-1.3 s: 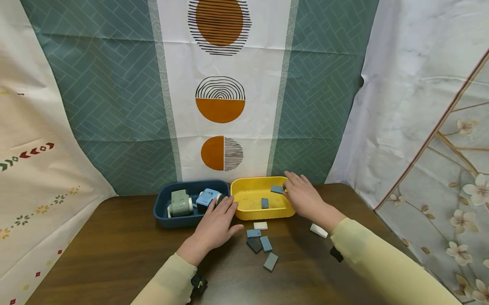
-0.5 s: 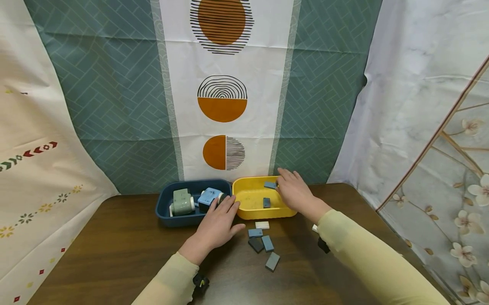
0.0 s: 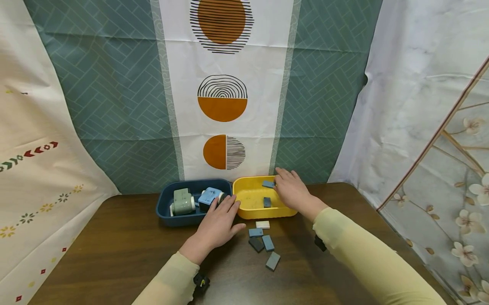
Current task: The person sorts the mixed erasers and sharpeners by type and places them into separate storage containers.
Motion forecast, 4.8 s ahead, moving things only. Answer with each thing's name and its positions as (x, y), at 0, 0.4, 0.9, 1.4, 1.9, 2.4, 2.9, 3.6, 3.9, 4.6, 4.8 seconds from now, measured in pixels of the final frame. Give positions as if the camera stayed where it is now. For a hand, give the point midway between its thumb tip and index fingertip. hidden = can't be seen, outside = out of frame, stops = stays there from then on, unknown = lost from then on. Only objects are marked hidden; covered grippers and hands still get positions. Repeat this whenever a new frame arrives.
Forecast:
blue-gray eraser: (268, 184) (267, 184) (264, 201) stops

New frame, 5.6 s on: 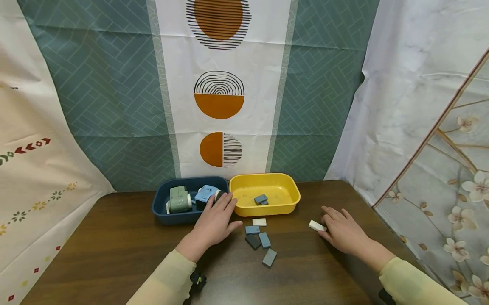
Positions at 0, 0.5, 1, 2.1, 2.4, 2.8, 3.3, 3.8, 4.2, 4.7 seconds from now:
white eraser: (316, 226) (316, 225) (316, 225) (312, 212) (309, 209) (303, 204) (295, 198) (287, 193) (281, 188) (277, 185)
right hand: (319, 230) (321, 231) (321, 230) (317, 217) (314, 214) (308, 209) (300, 203) (293, 198) (286, 194) (282, 190)

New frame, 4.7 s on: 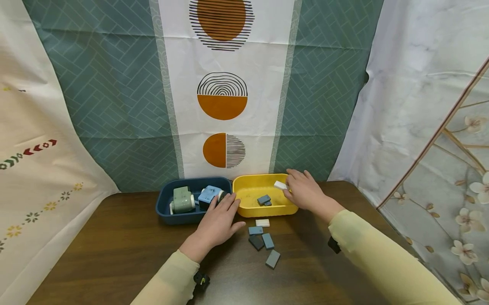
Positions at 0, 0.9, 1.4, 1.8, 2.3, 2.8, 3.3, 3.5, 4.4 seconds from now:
white eraser: (280, 186) (277, 183) (276, 183) (275, 199) stops
right hand: (285, 191) (281, 188) (280, 187) (276, 185) (277, 188) (280, 195) (282, 208) (281, 214) (276, 236)

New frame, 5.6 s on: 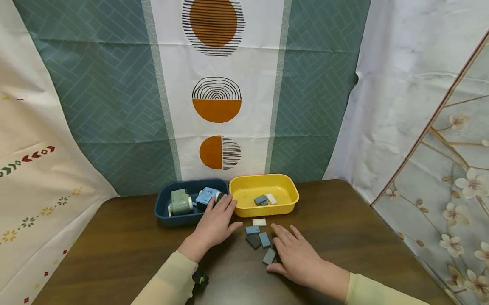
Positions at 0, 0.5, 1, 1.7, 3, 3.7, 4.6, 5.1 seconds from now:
gray eraser: (269, 257) (269, 255) (269, 255) (270, 254) (275, 217) (274, 201) (273, 187) (273, 183)
right hand: (269, 257) (268, 256) (269, 256) (270, 256) (277, 222) (275, 207) (274, 191) (274, 185)

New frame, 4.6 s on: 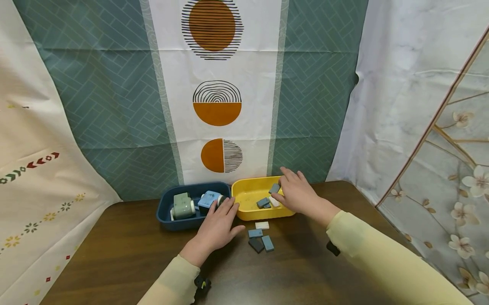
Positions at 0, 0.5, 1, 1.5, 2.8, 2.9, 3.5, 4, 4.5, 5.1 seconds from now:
gray eraser: (275, 189) (275, 185) (275, 183) (275, 182) (274, 182) (270, 197) stops
right hand: (276, 193) (276, 187) (276, 184) (276, 182) (275, 180) (274, 181) (271, 183) (268, 192) (267, 203) (268, 215)

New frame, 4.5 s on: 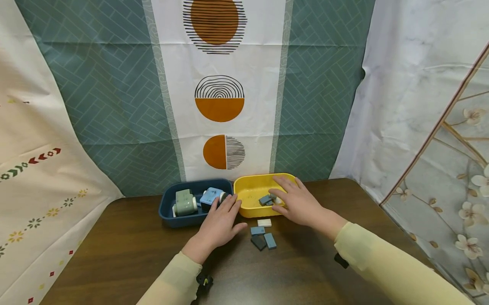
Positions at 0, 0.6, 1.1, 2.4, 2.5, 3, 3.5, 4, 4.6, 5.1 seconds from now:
right hand: (269, 201) (271, 213) (270, 220) (267, 222) (267, 223) (267, 227) (267, 226) (270, 226) (271, 223) (271, 221)

